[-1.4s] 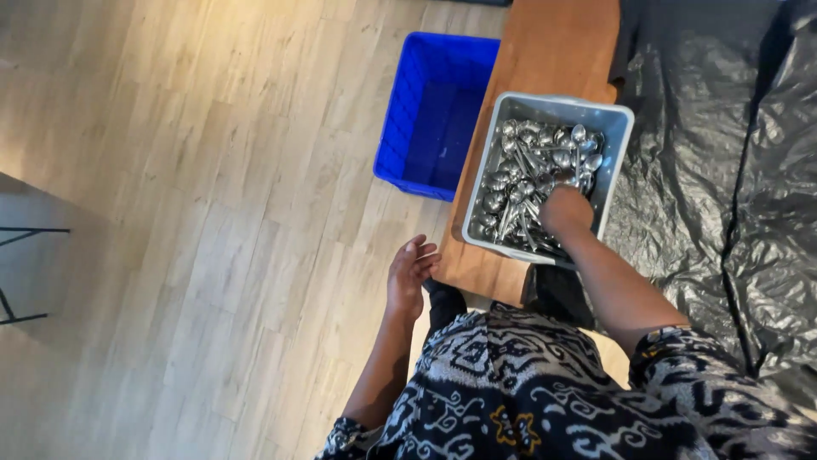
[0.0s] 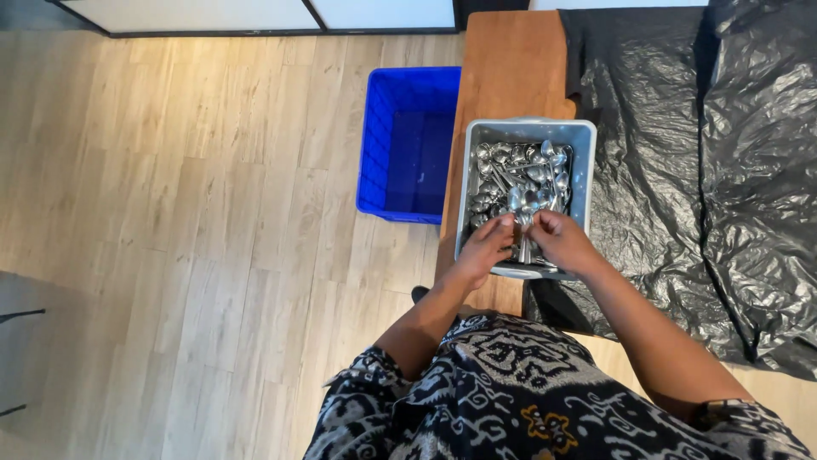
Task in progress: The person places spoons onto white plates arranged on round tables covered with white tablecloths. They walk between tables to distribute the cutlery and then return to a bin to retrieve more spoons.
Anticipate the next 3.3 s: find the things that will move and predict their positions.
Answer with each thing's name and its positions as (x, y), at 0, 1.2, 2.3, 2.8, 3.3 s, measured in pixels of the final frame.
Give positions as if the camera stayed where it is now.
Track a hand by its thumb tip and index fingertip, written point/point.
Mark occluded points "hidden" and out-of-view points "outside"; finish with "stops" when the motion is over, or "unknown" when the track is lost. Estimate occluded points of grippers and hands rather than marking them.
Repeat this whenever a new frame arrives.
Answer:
bunch of metal spoons: (523, 222) (504, 224) (452, 238) (420, 252) (426, 255)
left hand: (509, 221)/(513, 216) (501, 215)/(507, 215) (451, 226)/(464, 229) (414, 239)/(428, 242) (425, 242)/(436, 246)
right hand: (531, 230)/(530, 235) (516, 230)/(513, 231) (509, 227)/(509, 234) (528, 223)/(533, 210) (539, 213)/(537, 210)

